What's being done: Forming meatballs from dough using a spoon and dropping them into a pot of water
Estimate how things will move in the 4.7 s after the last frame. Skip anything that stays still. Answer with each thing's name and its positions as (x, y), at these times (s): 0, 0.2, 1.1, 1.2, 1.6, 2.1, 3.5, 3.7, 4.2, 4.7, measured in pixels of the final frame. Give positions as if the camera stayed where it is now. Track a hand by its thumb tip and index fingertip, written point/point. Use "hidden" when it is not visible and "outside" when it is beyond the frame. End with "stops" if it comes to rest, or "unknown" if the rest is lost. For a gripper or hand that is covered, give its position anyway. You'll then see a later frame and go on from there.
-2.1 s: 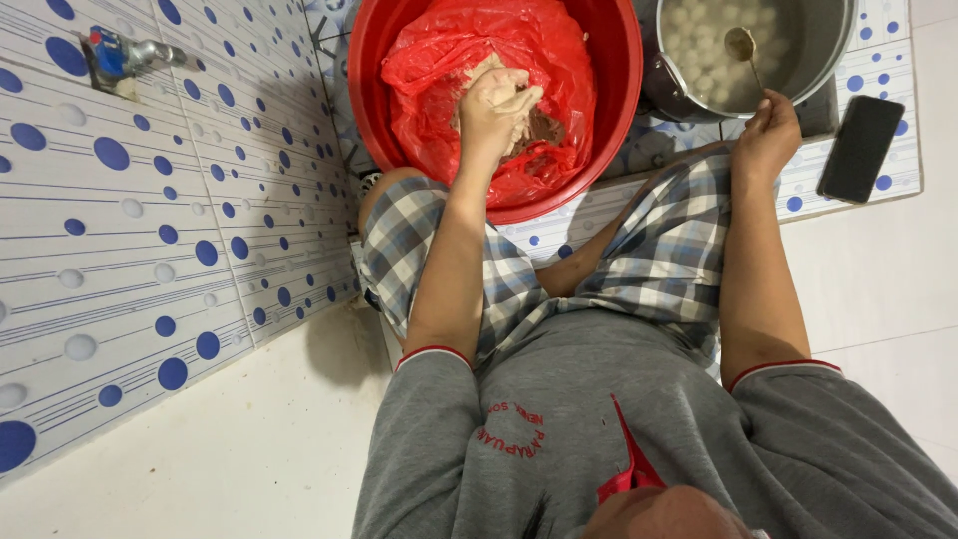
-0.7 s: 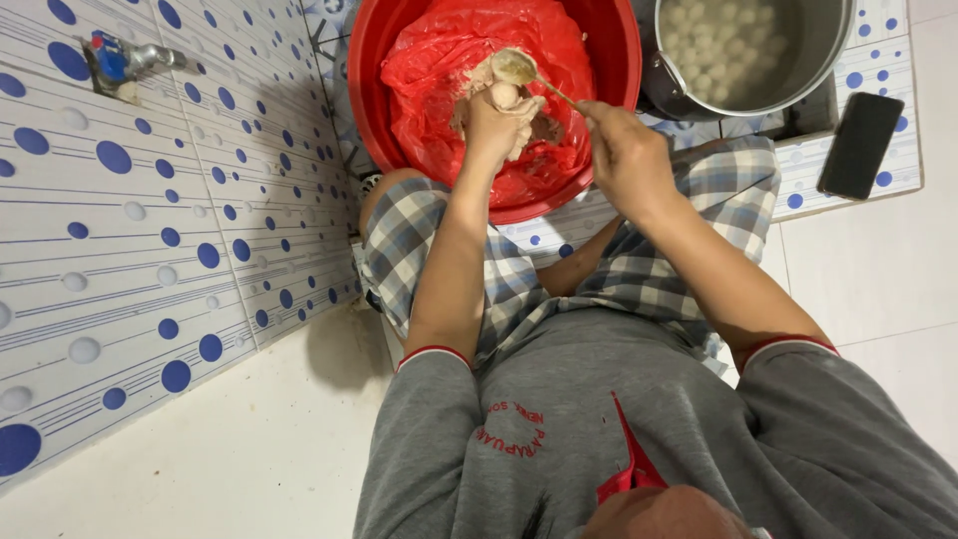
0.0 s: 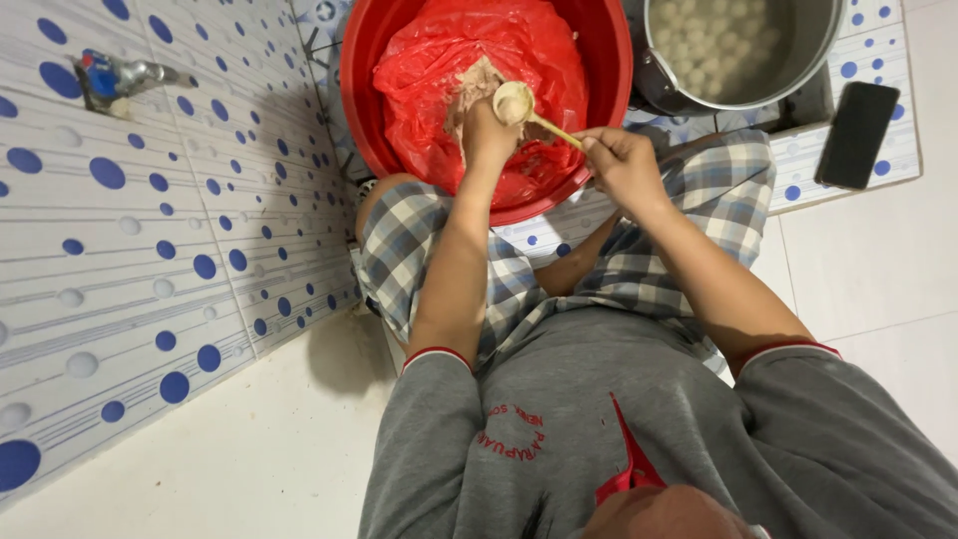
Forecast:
gold metal spoon: (542, 123) (607, 98) (729, 57) (675, 82) (554, 165) (559, 138) (540, 127) (542, 128) (551, 124) (550, 124)
black smartphone: (856, 135) (856, 135) (856, 135) (856, 135) (856, 135) (856, 135) (868, 126) (866, 125) (866, 131) (830, 155)
lump of beige meat dough: (482, 99) (488, 100) (498, 102) (496, 103) (502, 106) (503, 99) (501, 108) (504, 109) (511, 104) (511, 103)
small beige meatball: (512, 106) (580, 68) hidden hidden hidden hidden hidden hidden hidden hidden
left hand: (515, 115)/(516, 112) (514, 116)/(511, 121) (528, 107)/(512, 114) (523, 108)/(510, 109) (531, 122)/(529, 101) (513, 77)/(529, 92) (509, 104)/(507, 91) (516, 101)/(512, 95) (524, 95)/(524, 97) (526, 93)/(523, 87)
right hand: (587, 140)/(573, 142) (649, 119)/(638, 121) (751, 91)/(741, 87) (717, 111)/(704, 108) (595, 169)/(584, 177) (606, 146)/(592, 152) (825, 142)/(852, 148) (829, 136)/(856, 145) (829, 132)/(883, 149) (798, 154)/(854, 170)

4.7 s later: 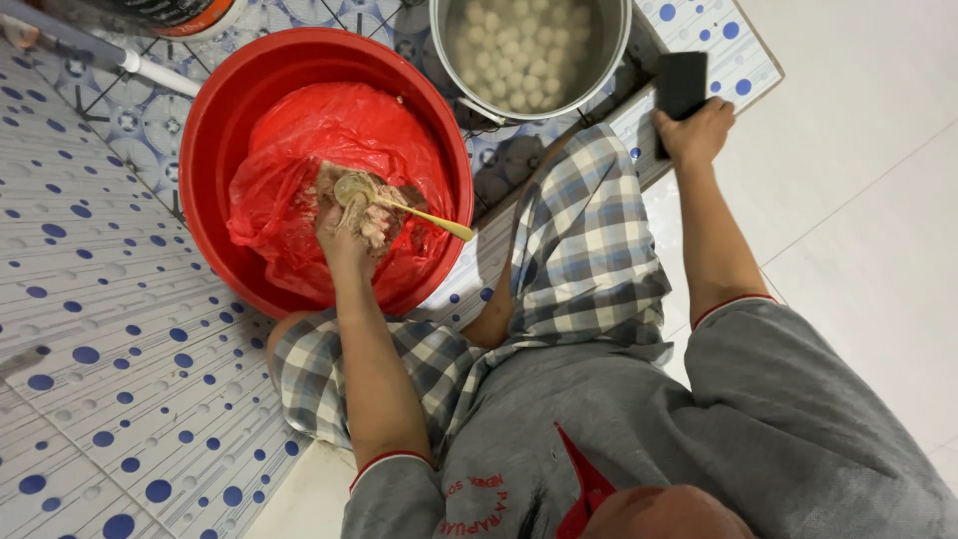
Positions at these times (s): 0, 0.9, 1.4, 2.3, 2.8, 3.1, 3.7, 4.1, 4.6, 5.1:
gold metal spoon: (400, 207) (408, 213) (408, 213) (440, 129) stops
black smartphone: (681, 102) (650, 150) stops
lump of beige meat dough: (353, 207) (360, 217) (356, 204) (352, 208) (337, 212) (335, 213) (330, 217) (329, 218) (332, 216) (324, 222)
left hand: (361, 194)/(359, 186) (368, 203)/(357, 192) (381, 190)/(378, 194) (373, 183)/(362, 186) (344, 187)/(329, 183) (354, 197)/(341, 192) (347, 203)/(334, 194) (340, 199)/(336, 200) (356, 199)/(335, 194) (315, 202)/(331, 196)
right hand: (654, 110)/(712, 102) (565, 176)/(566, 147) (449, 243)/(440, 236) (477, 160)/(467, 162) (473, 163)/(465, 169) stops

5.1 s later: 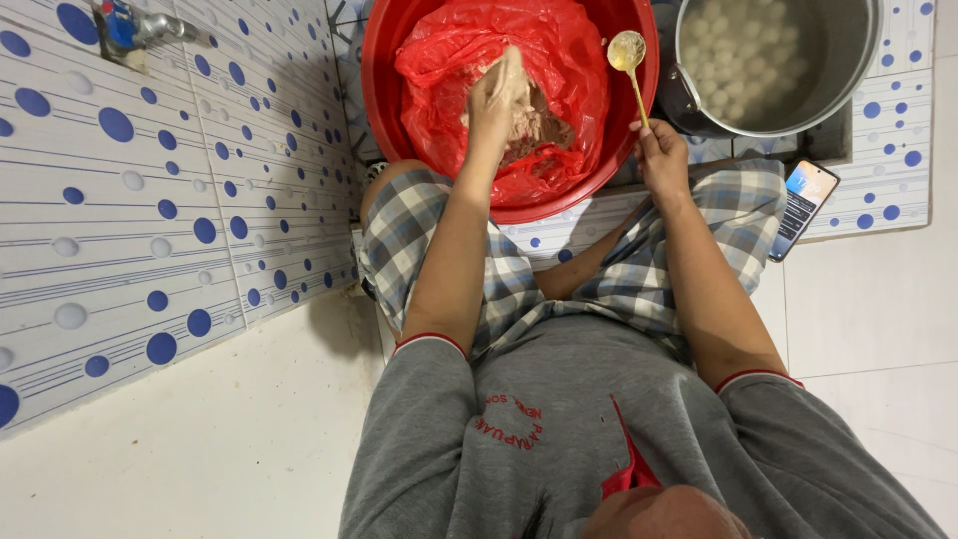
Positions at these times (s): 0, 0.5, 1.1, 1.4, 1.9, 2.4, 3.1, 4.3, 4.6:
gold metal spoon: (633, 81) (633, 81) (607, 79) (577, 75) (555, 97) (592, 111) (791, 66) (819, 19) (822, 38)
small beige meatball: hidden (503, 82) (521, 89) (527, 87) (529, 86) (563, 82) (774, 57) hidden hidden
left hand: (519, 67)/(527, 73) (534, 90)/(527, 77) (552, 100)/(545, 75) (556, 104)/(548, 96) (561, 103)/(553, 97) (541, 108)/(546, 106) (541, 109)/(536, 116) (540, 106)/(526, 118) (541, 105)/(534, 115)
right hand: (644, 126)/(631, 126) (644, 125)/(631, 126) (645, 126)/(636, 120) (623, 124)/(617, 111) (595, 139)/(591, 129) (631, 142)/(623, 145) (805, 93)/(806, 95) (836, 73)/(833, 63) (820, 108)/(835, 72)

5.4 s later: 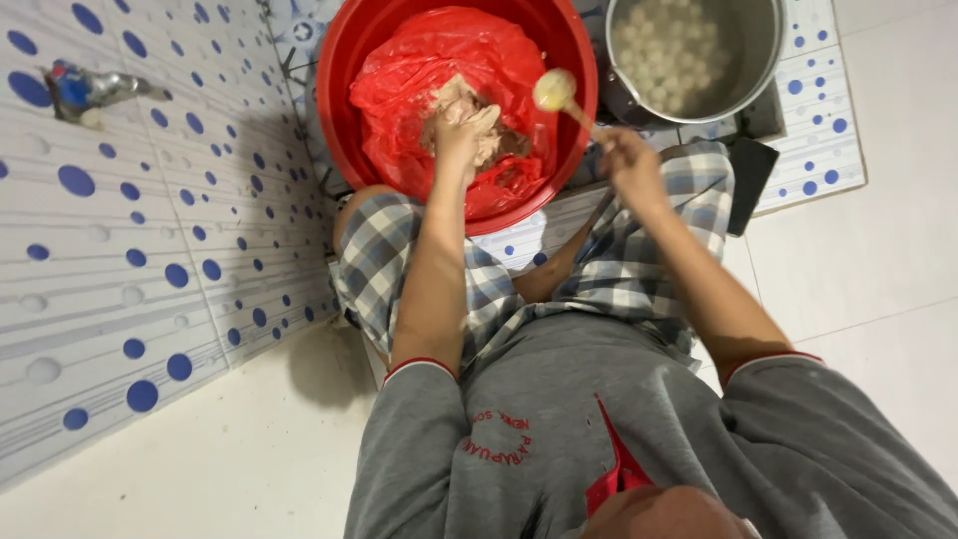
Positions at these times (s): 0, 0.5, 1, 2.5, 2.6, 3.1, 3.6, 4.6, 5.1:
gold metal spoon: (573, 109) (522, 160) (512, 164) (521, 115) (538, 93) (539, 105) (529, 87) stops
left hand: (495, 110)/(472, 116) (487, 102)/(475, 94) (472, 102)/(468, 115) (470, 99)/(466, 79) (454, 86)/(463, 81) (492, 109)/(471, 80) (492, 100)/(479, 97) (502, 114)/(484, 101) (488, 100)/(490, 109)
right hand: (613, 142)/(600, 137) (551, 182)/(542, 184) (538, 201)/(530, 188) (579, 156)/(557, 131) (584, 143)/(573, 123) (571, 137)/(561, 129) (558, 128)/(553, 107) stops

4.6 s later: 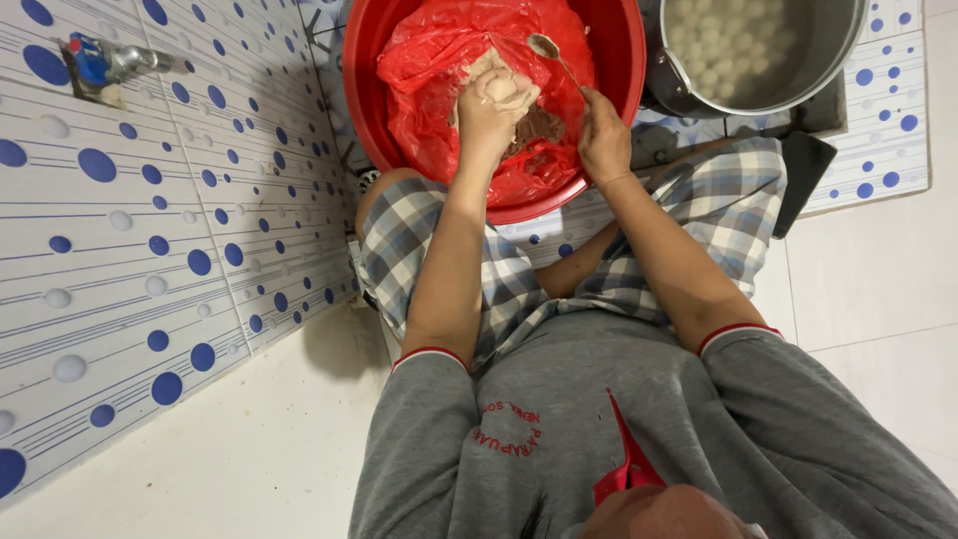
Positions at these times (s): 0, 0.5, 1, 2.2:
left hand: (535, 95)/(516, 79) (522, 80)/(524, 90) (533, 102)/(527, 92) (528, 86)/(527, 95)

